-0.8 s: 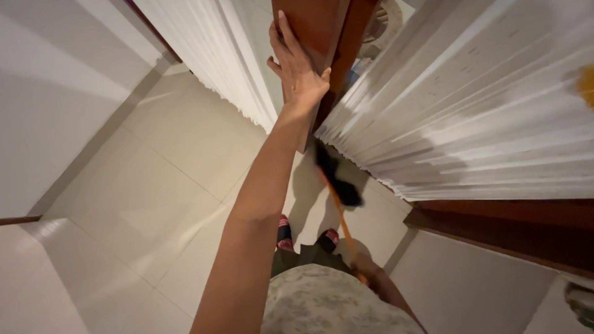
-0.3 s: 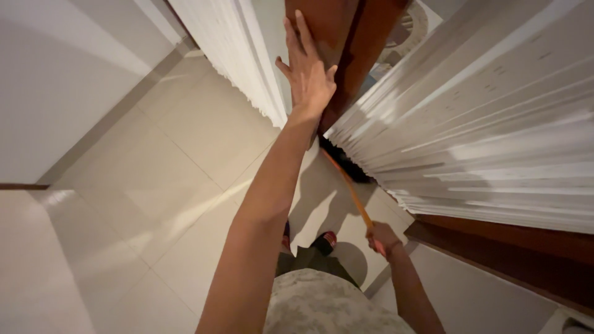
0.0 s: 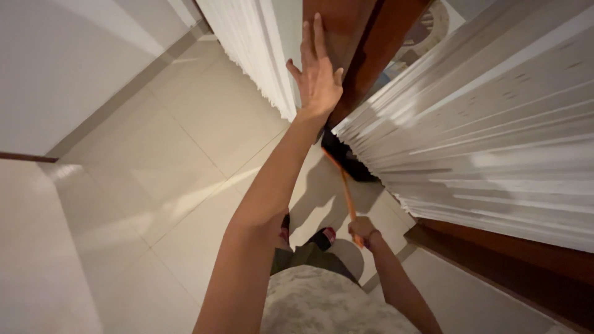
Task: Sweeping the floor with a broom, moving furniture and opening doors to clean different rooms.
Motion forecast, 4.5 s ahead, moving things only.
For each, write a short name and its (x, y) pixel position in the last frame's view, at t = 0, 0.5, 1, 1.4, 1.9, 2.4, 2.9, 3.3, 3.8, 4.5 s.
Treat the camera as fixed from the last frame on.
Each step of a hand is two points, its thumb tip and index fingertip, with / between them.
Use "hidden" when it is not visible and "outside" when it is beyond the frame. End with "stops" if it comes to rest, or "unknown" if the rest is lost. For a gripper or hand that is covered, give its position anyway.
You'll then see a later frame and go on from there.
orange broom with black bristles: (348, 188) (349, 225) (327, 214) (333, 219) (278, 195) (316, 198) (344, 192) (330, 213) (275, 189) (244, 172)
left hand: (338, 71)/(314, 21) (313, 127)/(296, 93) (296, 220)/(293, 194) (298, 228)/(297, 205) (264, 231)/(264, 206) (258, 216)/(259, 198) (277, 221)/(277, 203) (285, 229)/(282, 209) (283, 216)/(277, 197) (288, 192)/(279, 167)
right hand: (348, 226)/(349, 230) (401, 279)/(393, 282) (329, 241)/(330, 248) (392, 275)/(381, 278) (296, 213)/(300, 218) (359, 255)/(353, 252) (372, 211)/(370, 214) (342, 228)/(341, 232) (313, 219)/(312, 224) (289, 189)/(293, 193)

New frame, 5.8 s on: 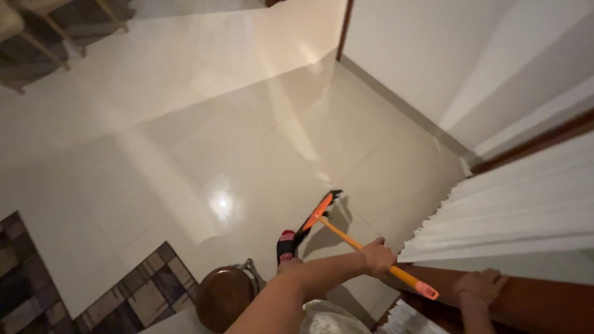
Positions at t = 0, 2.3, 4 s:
orange broom with black bristles: (345, 238) (270, 224) (213, 201)
wooden glass door with white curtain: (520, 237) (401, 235) hidden
left hand: (384, 274)/(384, 266) (320, 243)/(320, 244) (234, 209)/(227, 191)
right hand: (462, 280)/(477, 274) (341, 243)/(324, 255) (245, 186)/(240, 201)

